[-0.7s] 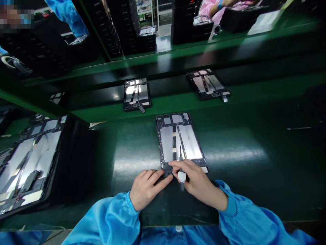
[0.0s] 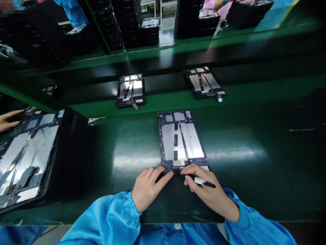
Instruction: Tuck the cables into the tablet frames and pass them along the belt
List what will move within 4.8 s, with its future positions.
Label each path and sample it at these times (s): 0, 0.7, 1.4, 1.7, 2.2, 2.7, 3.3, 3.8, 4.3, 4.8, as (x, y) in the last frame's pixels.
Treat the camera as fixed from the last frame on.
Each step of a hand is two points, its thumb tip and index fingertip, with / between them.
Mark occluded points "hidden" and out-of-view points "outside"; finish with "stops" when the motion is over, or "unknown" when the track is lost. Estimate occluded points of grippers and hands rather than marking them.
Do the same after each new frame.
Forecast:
black tweezers with white band: (200, 181) (197, 183) (207, 181) (204, 183) (213, 172) (193, 153) (183, 154) (183, 154) (196, 159) (196, 159)
left hand: (163, 178)/(171, 172) (162, 179)/(170, 174) (169, 196)/(176, 191) (175, 204)/(184, 199) (169, 192)/(176, 185) (162, 182)/(169, 174) (162, 181)/(168, 176) (161, 181)/(169, 175) (162, 180)/(170, 173) (163, 180)/(173, 173)
right hand: (187, 175)/(182, 175) (185, 180)/(179, 176) (191, 179)/(188, 180) (192, 184)/(194, 187) (201, 172)/(203, 178) (180, 156)/(186, 158) (173, 157)/(178, 160) (172, 157)/(176, 159) (185, 159)/(188, 162) (184, 159)/(188, 163)

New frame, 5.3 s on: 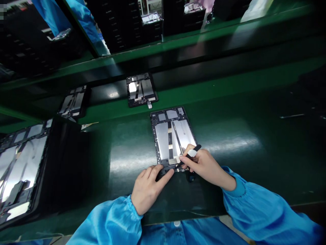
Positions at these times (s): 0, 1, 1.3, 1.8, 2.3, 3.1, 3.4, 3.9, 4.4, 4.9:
black tweezers with white band: (190, 155) (193, 153) (195, 153) (200, 145) (191, 140) (201, 142) (209, 139) (181, 161) (180, 163) (178, 164)
open tablet frame: (174, 138) (178, 139) (180, 138) (165, 78) (152, 81) stops
open tablet frame: (141, 90) (141, 90) (141, 90) (141, 90) (119, 89) (173, 147) (171, 147) (169, 139) stops
left hand: (163, 177)/(172, 169) (156, 178)/(165, 172) (167, 179)/(172, 173) (159, 97)/(158, 92) (111, 97)/(107, 98) (150, 154)/(149, 143) (158, 164)/(159, 153) (165, 165)/(166, 164) (164, 165)/(167, 164) (163, 170)/(165, 167)
right hand: (178, 157)/(183, 161) (181, 154)/(187, 158) (184, 153)/(187, 157) (191, 142)/(189, 142) (185, 137)/(179, 138) (194, 138)/(190, 129) (202, 133)/(197, 126) (172, 162)/(165, 155) (171, 163)/(163, 156) (172, 162)/(162, 157)

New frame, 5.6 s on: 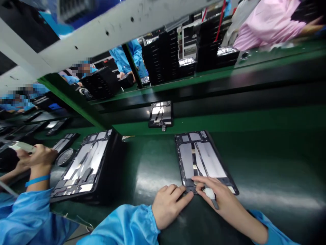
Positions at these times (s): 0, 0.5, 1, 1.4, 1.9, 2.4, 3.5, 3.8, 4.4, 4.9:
black tweezers with white band: (209, 194) (228, 198) (228, 199) (224, 203) (222, 203) (227, 214) (204, 170) (203, 170) (203, 170) (218, 176)
left hand: (185, 199)/(192, 193) (186, 196)/(194, 189) (185, 196)/(194, 189) (183, 197)/(192, 192) (187, 206)/(195, 200) (195, 233)/(208, 234) (186, 199)/(191, 194) (186, 198)/(191, 193) (184, 198)/(194, 192) (184, 196)/(193, 191)
right hand: (200, 189)/(191, 180) (213, 190)/(203, 183) (213, 192)/(210, 194) (210, 197)/(203, 193) (209, 198)/(204, 196) (214, 214)/(219, 218) (192, 175)/(198, 176) (192, 175)/(197, 176) (193, 174)/(197, 176) (206, 176)/(211, 182)

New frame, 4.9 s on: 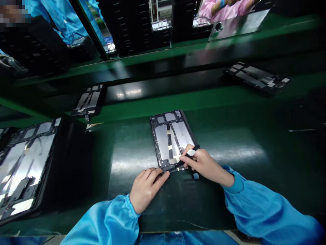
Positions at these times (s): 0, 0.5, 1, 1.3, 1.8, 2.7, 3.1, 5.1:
black tweezers with white band: (189, 154) (189, 154) (191, 154) (203, 142) (252, 111) (243, 83) (211, 131) (174, 165)
open tablet frame: (174, 140) (174, 140) (173, 142) (183, 138) (153, 83) (99, 95) stops
open tablet frame: (256, 77) (256, 77) (256, 77) (256, 77) (256, 77) (252, 56) (220, 115) (182, 141)
left hand: (160, 179)/(168, 172) (160, 178)/(170, 171) (161, 176)/(170, 171) (177, 163)/(180, 153) (154, 107)/(161, 101) (204, 84)/(198, 79) (170, 140)/(164, 121) unknown
right hand: (179, 156)/(183, 160) (179, 156)/(183, 159) (180, 154)/(185, 157) (196, 139)/(190, 141) (250, 104)/(245, 100) (239, 79)/(241, 77) (199, 146)/(204, 120) (167, 166)/(162, 160)

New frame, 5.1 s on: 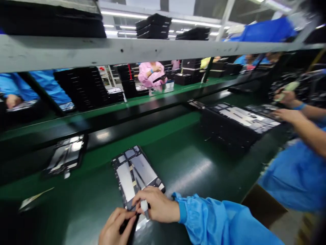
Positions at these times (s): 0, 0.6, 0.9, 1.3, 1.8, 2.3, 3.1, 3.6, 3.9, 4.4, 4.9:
black tweezers with white band: (145, 206) (145, 210) (145, 209) (144, 211) (144, 211) (158, 205) (157, 208) (164, 203) (168, 228) (157, 188) (140, 187)
right hand: (138, 211)/(131, 207) (144, 209)/(131, 209) (142, 209)/(131, 208) (145, 210)/(132, 211) (141, 209)/(131, 208) (148, 208)/(143, 207) (148, 211)/(143, 213) (152, 215)/(153, 218) (159, 240)/(164, 240) (146, 199)/(154, 199) (131, 200)/(137, 197)

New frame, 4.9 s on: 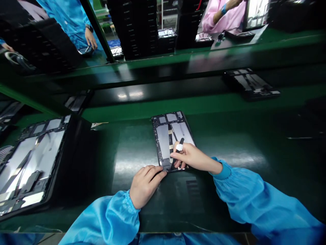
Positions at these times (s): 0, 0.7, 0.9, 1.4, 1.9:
black tweezers with white band: (178, 150) (178, 150) (178, 150) (191, 155) (191, 153)
right hand: (168, 156)/(173, 156) (168, 156)/(172, 156) (168, 155)/(172, 156) (181, 156)/(185, 161) (181, 155)/(185, 159)

